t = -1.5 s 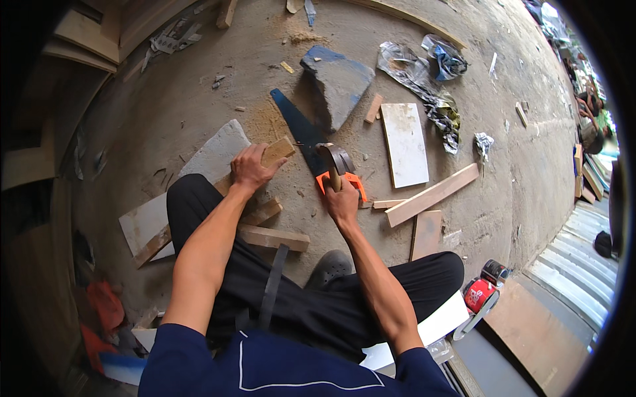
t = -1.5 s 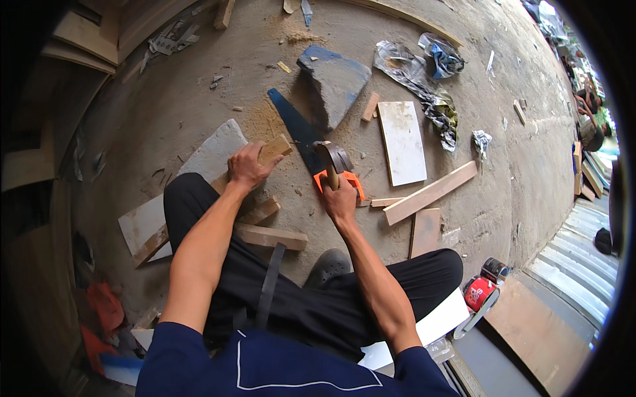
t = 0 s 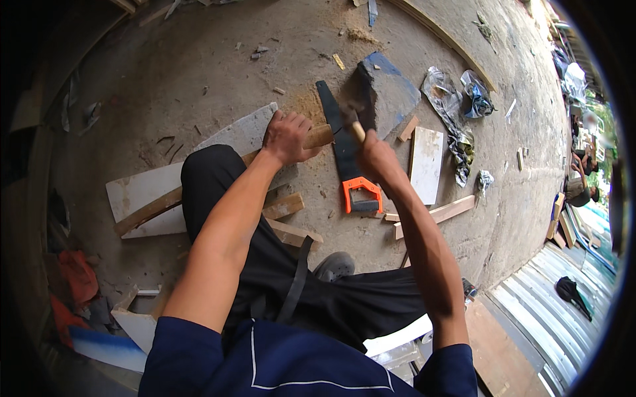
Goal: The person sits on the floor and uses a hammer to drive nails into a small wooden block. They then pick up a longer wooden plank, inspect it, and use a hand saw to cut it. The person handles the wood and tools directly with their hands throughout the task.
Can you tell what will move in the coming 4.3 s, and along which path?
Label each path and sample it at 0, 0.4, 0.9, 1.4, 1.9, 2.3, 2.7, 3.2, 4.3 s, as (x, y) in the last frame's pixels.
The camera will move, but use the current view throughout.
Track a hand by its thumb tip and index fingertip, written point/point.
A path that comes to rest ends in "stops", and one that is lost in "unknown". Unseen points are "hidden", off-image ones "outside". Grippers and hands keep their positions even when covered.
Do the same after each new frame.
claw hammer with wooden handle: (358, 129) (363, 105) (368, 118) (364, 150) (374, 137) (369, 162) (402, 181) (405, 185) (370, 160)
long weathered wooden plank with nail: (248, 159) (248, 159) (251, 160) (245, 158) (247, 156) (241, 148) (242, 154) (251, 167) (253, 179)
left hand: (317, 150)/(307, 129) (318, 149)/(306, 128) (318, 149)/(306, 128) (313, 145)/(304, 126) (311, 132)/(298, 124) (307, 128)/(296, 117) (310, 145)/(291, 123) (311, 153)/(300, 131) (319, 168)/(312, 147)
right hand: (363, 149)/(370, 146) (360, 129)/(371, 124) (364, 139)/(372, 135) (355, 162)/(364, 157) (367, 152)/(373, 145) (366, 180)/(366, 176) (393, 201)/(398, 193) (395, 201)/(400, 198) (368, 160)/(368, 171)

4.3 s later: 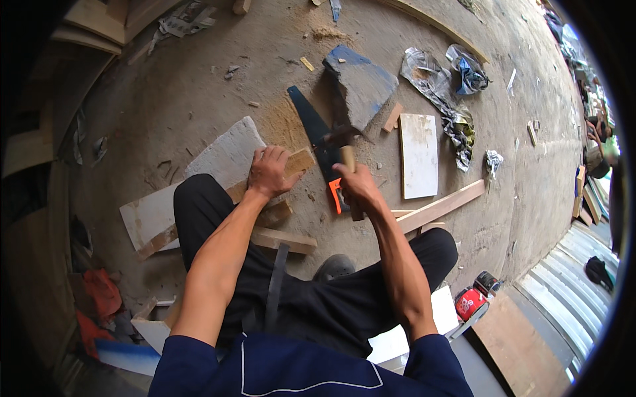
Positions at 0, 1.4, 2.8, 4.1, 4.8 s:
claw hammer with wooden handle: (347, 157) (352, 137) (363, 175) (339, 172) (333, 147)
long weathered wooden plank with nail: (237, 192) (230, 192) (234, 187) (241, 207) (209, 204)
left hand: (299, 173)/(288, 153) (294, 166)/(283, 149) (274, 143)/(271, 148) (295, 172)/(293, 182) (290, 183)/(283, 153)
right hand: (343, 158)/(348, 169) (340, 155)/(342, 160) (352, 190)/(362, 196) (315, 187)/(328, 182) (311, 158)/(321, 157)

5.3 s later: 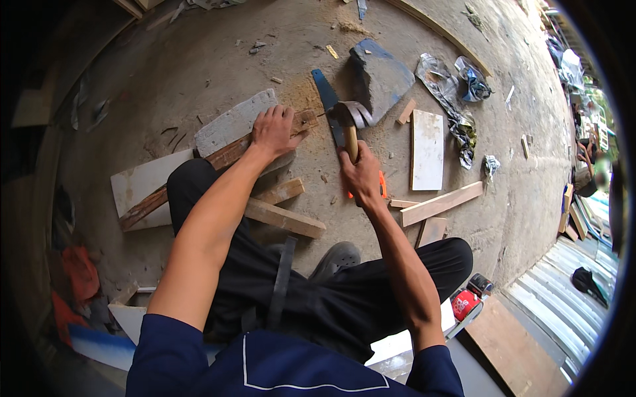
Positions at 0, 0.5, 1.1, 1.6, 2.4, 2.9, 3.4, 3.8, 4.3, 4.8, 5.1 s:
claw hammer with wooden handle: (351, 141) (344, 146) (354, 133) (356, 150) (351, 156) (353, 143) (340, 130) (341, 118) (356, 107) (345, 129) (360, 127)
long weathered wooden plank with nail: (227, 156) (240, 152) (241, 153) (236, 154) (226, 149) (231, 146) stops
right hand: (342, 149)/(349, 150) (334, 152)/(343, 150) (347, 140)/(353, 141) (343, 152)/(347, 162) (342, 163)/(348, 169) (344, 149)/(349, 155) (335, 141)/(343, 143) (336, 128)/(346, 130) (341, 120)/(348, 121) (340, 136)/(344, 136) (345, 138)/(348, 137)

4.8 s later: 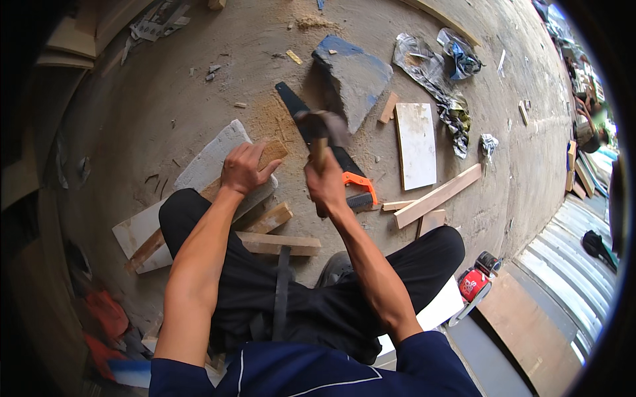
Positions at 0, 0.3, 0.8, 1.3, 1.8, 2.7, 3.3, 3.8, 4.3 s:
claw hammer with wooden handle: (319, 150) (336, 142) (355, 157) (353, 188) (342, 191) (329, 179) (285, 142) (287, 133) (283, 111)
long weathered wooden plank with nail: (212, 191) (209, 190) (209, 192) (192, 203) (196, 203) (208, 196) (214, 199) stops
left hand: (278, 161)/(266, 139) (275, 161)/(263, 139) (274, 158)/(261, 137) (265, 155)/(262, 147) (276, 173)/(264, 154) (259, 146)/(249, 140) (263, 148)/(251, 147) stops
right hand: (315, 160)/(320, 157) (322, 158)/(325, 155) (349, 179)/(353, 168) (350, 208)/(352, 200) (338, 210)/(341, 202) (327, 198)/(333, 191) (297, 152)/(301, 144) (298, 147)/(302, 138) (298, 136)/(300, 125)

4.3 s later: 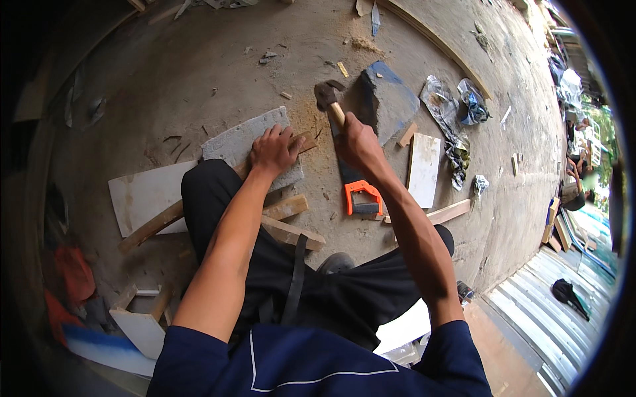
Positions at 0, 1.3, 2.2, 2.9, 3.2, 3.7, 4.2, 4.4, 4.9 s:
claw hammer with wooden handle: (337, 112) (353, 142) (336, 144) (336, 148) (358, 149) (389, 182) (387, 182) stops
long weathered wooden plank with nail: (240, 171) (234, 171) (234, 169) (233, 169) (237, 170) (238, 168) (232, 179) (237, 185) (239, 191)
left hand: (303, 140)/(290, 134) (297, 136)/(284, 134) (295, 136)/(282, 133) (294, 134)/(281, 132) (300, 143)/(286, 133) (286, 130)/(277, 117) (285, 138)/(273, 120) (295, 154)/(279, 125) (303, 156)/(294, 135)
right hand: (344, 136)/(347, 128) (343, 156)/(349, 150) (335, 160)/(340, 152) (331, 161)/(337, 156) (356, 169)/(360, 164) (386, 203)/(387, 195) (384, 204)/(384, 197) stops

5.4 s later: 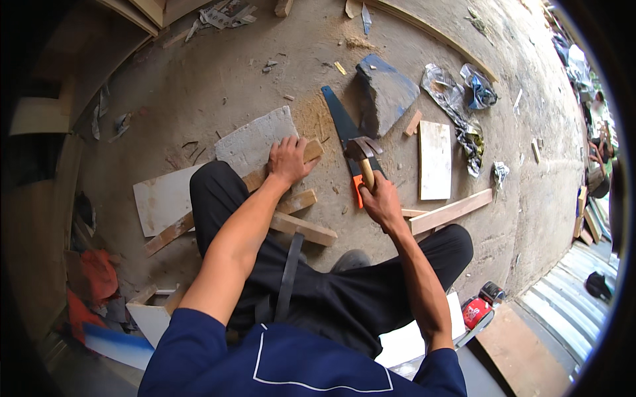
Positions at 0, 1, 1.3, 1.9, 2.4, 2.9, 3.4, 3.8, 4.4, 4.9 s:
claw hammer with wooden handle: (367, 171) (351, 146) (352, 155) (351, 155) (396, 171) (390, 172) (383, 175) (372, 177) (346, 153) (349, 154)
long weathered wooden plank with nail: (253, 181) (259, 183) (260, 182) (252, 181) (249, 174) (255, 178) (255, 181) (237, 178) (253, 171) (254, 172)
left hand: (317, 161)/(305, 143) (318, 163)/(312, 147) (318, 162)/(310, 146) (315, 162)/(310, 144) (312, 152)/(300, 137) (297, 134)/(287, 143) (310, 147)/(300, 148) (311, 134)/(299, 136) (301, 130)/(295, 137) (300, 133)/(295, 138)
right hand: (364, 186)/(370, 182) (347, 160)/(354, 154) (349, 170)/(354, 162) (345, 168)/(351, 162) (389, 188)/(392, 184) (385, 194)/(387, 186) (381, 196)/(383, 192) (369, 194)/(374, 190) (339, 164)/(346, 163) (344, 169)/(348, 166)

